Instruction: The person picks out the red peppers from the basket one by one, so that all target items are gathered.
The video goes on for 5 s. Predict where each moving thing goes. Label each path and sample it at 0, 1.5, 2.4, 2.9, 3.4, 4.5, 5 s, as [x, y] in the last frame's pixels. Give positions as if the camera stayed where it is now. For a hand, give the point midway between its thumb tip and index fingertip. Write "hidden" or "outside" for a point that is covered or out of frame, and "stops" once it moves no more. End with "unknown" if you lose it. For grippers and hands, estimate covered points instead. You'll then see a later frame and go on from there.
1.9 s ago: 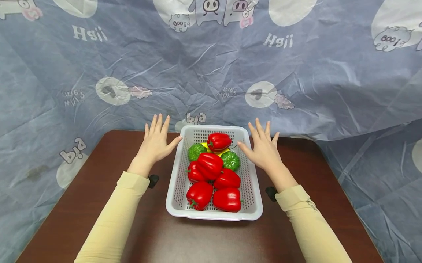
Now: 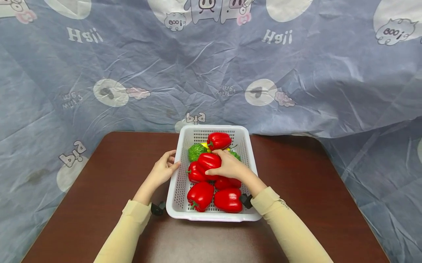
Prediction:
red bell pepper: [209, 164] [265, 139] [266, 156] stops
right hand: [214, 161] [275, 139] [275, 155] [273, 153] [271, 142] [227, 135] [226, 141]

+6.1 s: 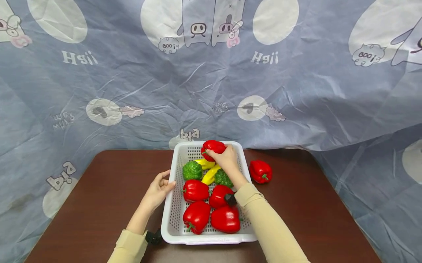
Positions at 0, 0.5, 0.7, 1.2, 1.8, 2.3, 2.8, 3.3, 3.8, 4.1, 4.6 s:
red bell pepper: [213, 150] [240, 138] [254, 139] [280, 152] [285, 168] [282, 173] [279, 173] stops
right hand: [222, 148] [251, 135] [266, 136] [293, 150] [296, 166] [291, 172] [288, 172] [288, 171] [291, 167] [286, 158] [268, 146]

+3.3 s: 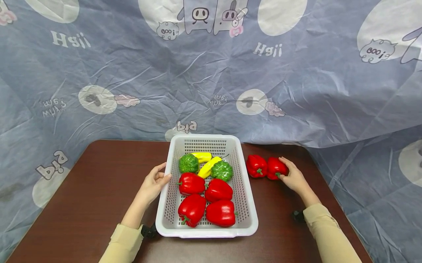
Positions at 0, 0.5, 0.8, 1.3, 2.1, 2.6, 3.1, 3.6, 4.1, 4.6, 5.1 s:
red bell pepper: [219, 190] [219, 190] [219, 190] [219, 190] [219, 190] [219, 190] [219, 191] [216, 190] [216, 190] [217, 188] [217, 175]
right hand: [285, 167] [289, 164] [285, 154] [268, 142] [228, 156] [219, 169] [219, 183] [219, 190] [218, 190] [220, 184] [223, 168]

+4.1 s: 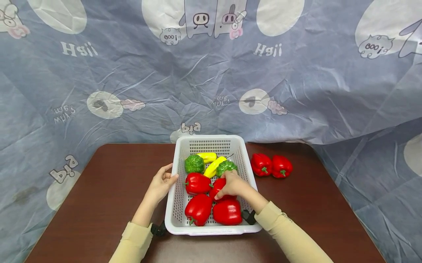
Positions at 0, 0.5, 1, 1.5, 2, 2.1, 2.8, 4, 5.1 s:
red bell pepper: [222, 188] [222, 187] [223, 173] [235, 160] [259, 157] [263, 160] [272, 177] [270, 188] [267, 186]
right hand: [223, 189] [225, 183] [228, 167] [246, 152] [271, 150] [275, 152] [284, 172] [283, 182] [280, 183]

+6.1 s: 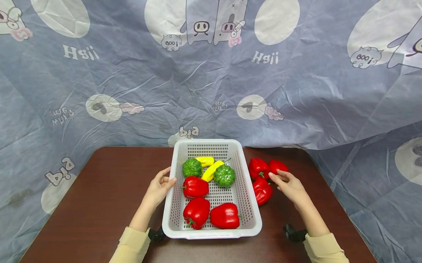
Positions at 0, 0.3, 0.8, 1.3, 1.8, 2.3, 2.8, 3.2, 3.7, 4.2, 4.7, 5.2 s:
red bell pepper: [196, 187] [196, 187] [196, 187] [196, 187] [196, 187] [196, 187] [195, 186] [194, 187] [193, 187] [193, 186] [197, 177] [210, 168]
right hand: [278, 173] [272, 164] [245, 155] [215, 163] [202, 173] [198, 181] [198, 183] [197, 185] [196, 188] [198, 183] [203, 175] [217, 165]

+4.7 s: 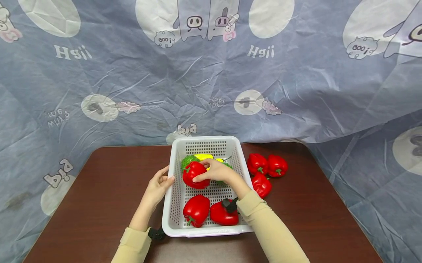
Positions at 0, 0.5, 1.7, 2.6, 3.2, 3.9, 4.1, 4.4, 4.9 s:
red bell pepper: [195, 175] [208, 165] [267, 157] [289, 181] [285, 189] [281, 185] stops
right hand: [201, 172] [215, 163] [279, 153] [301, 179] [297, 188] [295, 186] [295, 187] [296, 185] [294, 171]

